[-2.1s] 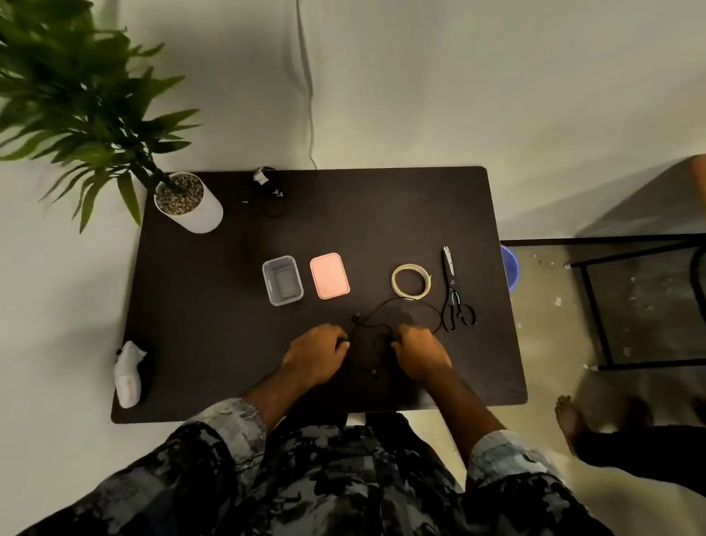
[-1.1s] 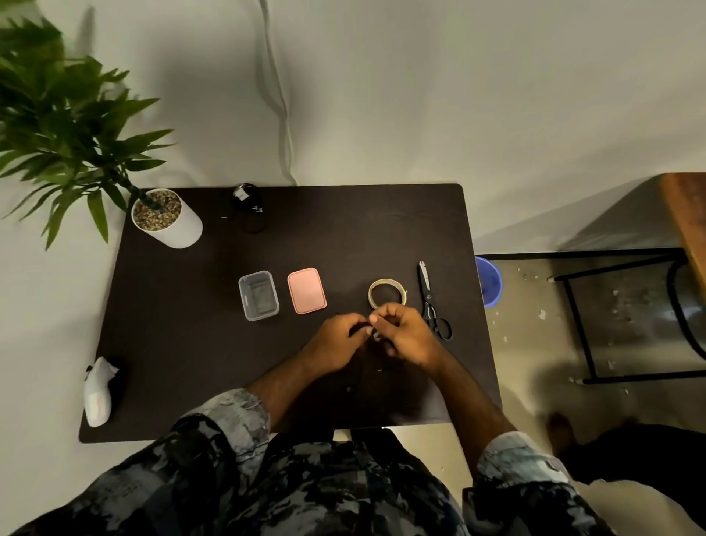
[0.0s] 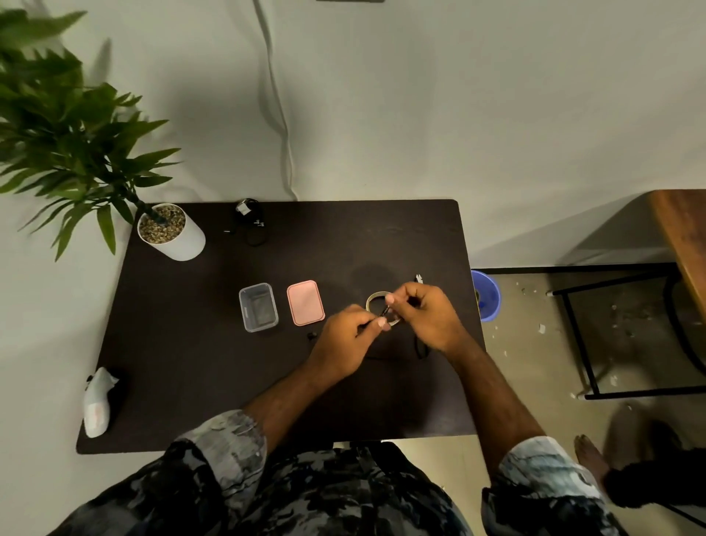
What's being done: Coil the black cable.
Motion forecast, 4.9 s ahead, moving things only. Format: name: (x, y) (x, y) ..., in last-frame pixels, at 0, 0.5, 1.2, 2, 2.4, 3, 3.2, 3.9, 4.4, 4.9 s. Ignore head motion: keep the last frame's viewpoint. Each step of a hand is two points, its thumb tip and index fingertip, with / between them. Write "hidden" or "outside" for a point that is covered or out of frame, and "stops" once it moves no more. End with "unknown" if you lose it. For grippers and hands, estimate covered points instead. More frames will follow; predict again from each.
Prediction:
black cable: (383, 317) (362, 325) (334, 311) (331, 282) (351, 254) (351, 242) (338, 240) (359, 231) (355, 238) (355, 229)
left hand: (380, 316)/(385, 320) (353, 296)/(351, 293) (312, 253)/(325, 248) (315, 228)/(332, 243) (337, 236)/(352, 260) (341, 222)/(359, 246) (322, 211)/(347, 217) (351, 215)/(371, 246) (350, 210)/(364, 237) (335, 193)/(341, 238)
right hand: (390, 293)/(387, 306) (358, 310)/(357, 314) (356, 317)/(361, 327) (340, 286)/(344, 301) (355, 224)/(361, 245) (358, 217)/(361, 247) (346, 253)/(346, 282) (379, 201)/(383, 216) (355, 237)/(362, 250) (376, 207)/(365, 205)

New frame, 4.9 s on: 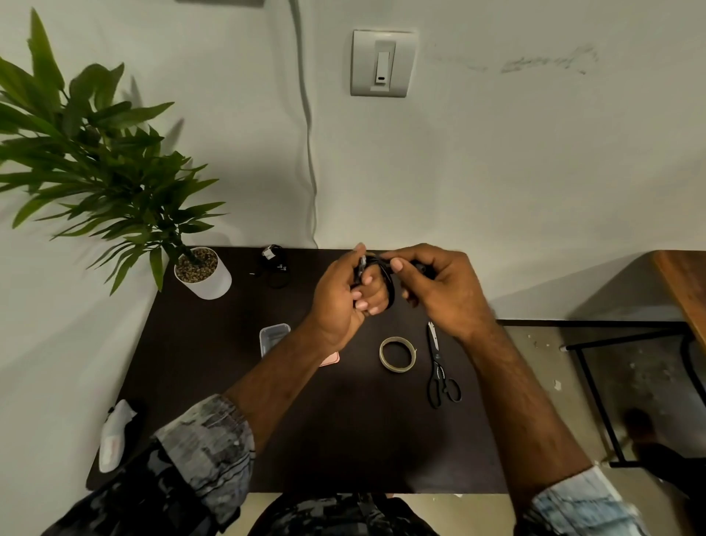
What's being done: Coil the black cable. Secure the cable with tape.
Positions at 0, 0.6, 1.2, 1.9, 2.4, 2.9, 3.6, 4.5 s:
black cable: (378, 277) (366, 276) (379, 300) (383, 309) (377, 315) (358, 324) stops
left hand: (363, 247)/(368, 285) (347, 254)/(355, 291) (339, 270)/(371, 286) (372, 289)/(390, 303) (366, 297)/(370, 314) (349, 305)/(352, 325) (352, 303)/(355, 326) (352, 315)/(360, 337)
right hand: (398, 260)/(388, 258) (380, 278)/(376, 273) (389, 285)/(385, 282) (392, 290)/(384, 283) (393, 300)/(386, 295) (408, 377)/(405, 364) (416, 355)/(414, 357) (393, 355)/(398, 354)

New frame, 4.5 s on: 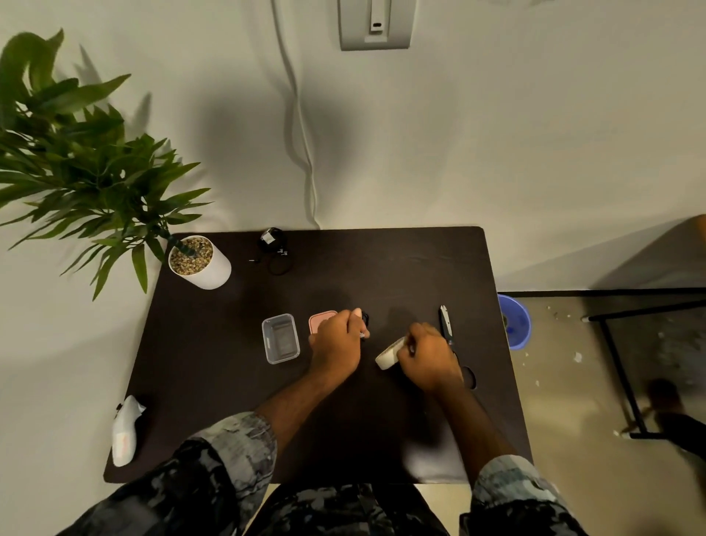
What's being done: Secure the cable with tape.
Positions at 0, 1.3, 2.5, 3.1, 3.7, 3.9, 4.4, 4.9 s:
black cable: (365, 320) hidden (377, 308) (371, 304) (379, 316) (383, 319) (388, 321) (393, 322)
roll of masking tape: (394, 353) (392, 361) (378, 331) (376, 326) (379, 341) (383, 343) (387, 343) (393, 347)
black-handled scissors: (451, 345) (450, 344) (400, 379) (403, 377) (401, 377) (403, 378) (412, 374) (431, 376)
small cut piece of tape: hidden hidden hidden hidden hidden hidden (411, 338) (429, 350)
left hand: (357, 309)/(367, 333) (390, 330)/(381, 352) (373, 300)/(366, 316) (368, 296)/(360, 314) (372, 321)/(368, 318) (378, 316)/(371, 320) (378, 327)/(371, 321) (385, 328)/(381, 323)
right hand: (404, 349)/(408, 347) (446, 352)/(451, 351) (395, 419)/(402, 401) (398, 425)/(405, 405) (397, 422)/(401, 403) (401, 414)/(402, 406) (411, 400)/(416, 414) (430, 397)/(445, 407)

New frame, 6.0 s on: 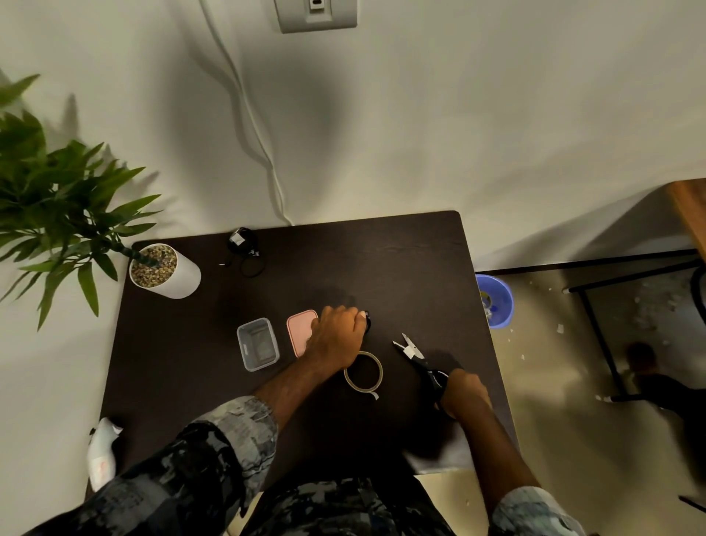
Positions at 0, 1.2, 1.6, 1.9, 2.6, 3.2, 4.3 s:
black cable: (367, 323) (362, 324) (360, 328) (360, 330) (376, 349) (398, 364) (407, 362)
black-handled scissors: (427, 367) (430, 354) (431, 351) (424, 365) stops
small cut piece of tape: (411, 351) (408, 348) (412, 344) (417, 341) (383, 333) (405, 353) (409, 343)
left hand: (359, 313)/(356, 328) (357, 315)/(353, 334) (356, 317)/(352, 337) (355, 318)/(354, 340) (372, 326)/(370, 346) (400, 338)/(397, 363) (409, 344)/(396, 349)
right hand: (442, 405)/(456, 392) (403, 355)/(415, 337) (418, 349)/(416, 339) (427, 340)/(425, 337) (386, 324)/(379, 327) (407, 344)/(404, 345) (412, 350)/(413, 348)

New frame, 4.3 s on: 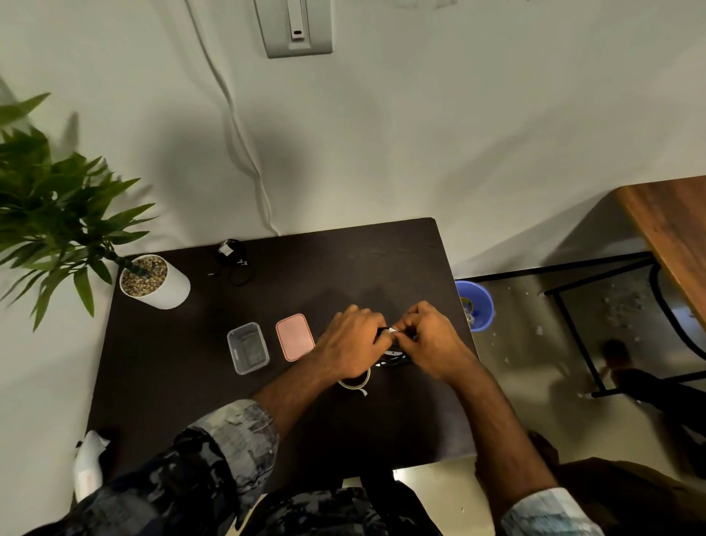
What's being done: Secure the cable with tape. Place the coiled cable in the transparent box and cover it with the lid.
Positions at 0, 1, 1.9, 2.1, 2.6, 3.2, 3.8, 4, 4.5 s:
black cable: (390, 348) (379, 344) (342, 347) (336, 350) (345, 355) (330, 375) (316, 376) (312, 372) (312, 378)
transparent plastic box: (248, 348) (248, 348) (248, 348) (248, 348) (248, 347) (316, 376) stops
small cut piece of tape: (392, 330) (381, 331) (345, 332) (337, 333) (349, 342) (336, 363) (322, 365) (320, 359) (320, 367)
left hand: (391, 331)/(380, 337) (376, 322)/(373, 340) (335, 331)/(335, 336) (326, 331)/(327, 337) (258, 377)/(250, 369) (320, 411)/(320, 396) (303, 394)/(300, 391) (301, 388)/(294, 380) (293, 393)/(298, 382)
right hand: (394, 337)/(395, 336) (384, 336)/(383, 332) (348, 340)/(346, 346) (345, 340)/(337, 342) (357, 351)/(349, 345) (344, 370)/(336, 367) (331, 375)/(333, 373) (333, 371)/(331, 369) (328, 374)/(327, 377)

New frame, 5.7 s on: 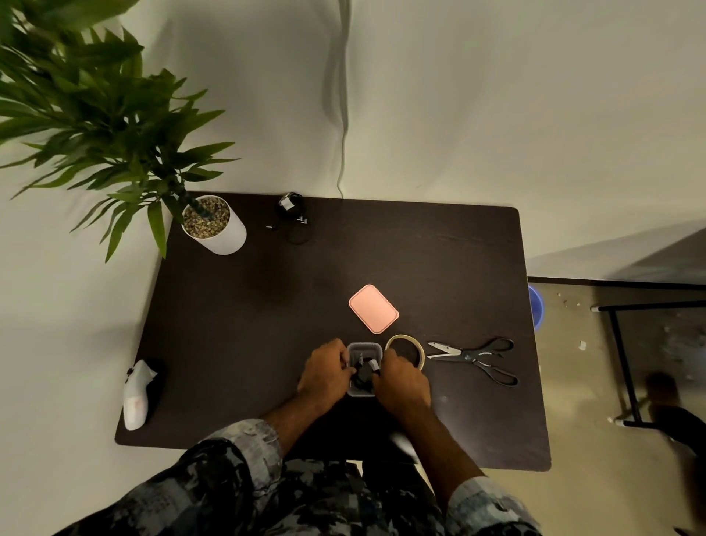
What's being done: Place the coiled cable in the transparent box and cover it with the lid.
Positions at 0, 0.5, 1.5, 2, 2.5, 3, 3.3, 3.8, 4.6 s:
black-handled scissors: (471, 356) (471, 356) (471, 356) (471, 356) (471, 356) (471, 356) (471, 356) (471, 356) (472, 330)
transparent plastic box: (364, 369) (359, 366) (357, 357) (355, 363) (358, 361) (360, 361) hidden hidden hidden
pink lid: (374, 308) (366, 296) (367, 355) (362, 360) (367, 357) (370, 354) (374, 349) (371, 339) (371, 339)
left hand: (352, 369)/(347, 363) (345, 362)/(339, 353) (346, 357)/(341, 339) (346, 352)/(342, 340) (349, 351)/(345, 340) (361, 388)/(342, 332) (375, 382)/(342, 331) (371, 381)/(340, 328) (357, 360)/(341, 322)
right hand: (372, 370)/(384, 363) (374, 335)/(377, 309) (394, 362)/(393, 362) (391, 360)/(390, 359) (381, 356)/(376, 336) (388, 359)/(376, 336) (389, 362)/(375, 337) (430, 371)/(427, 352) (469, 344)/(489, 346)

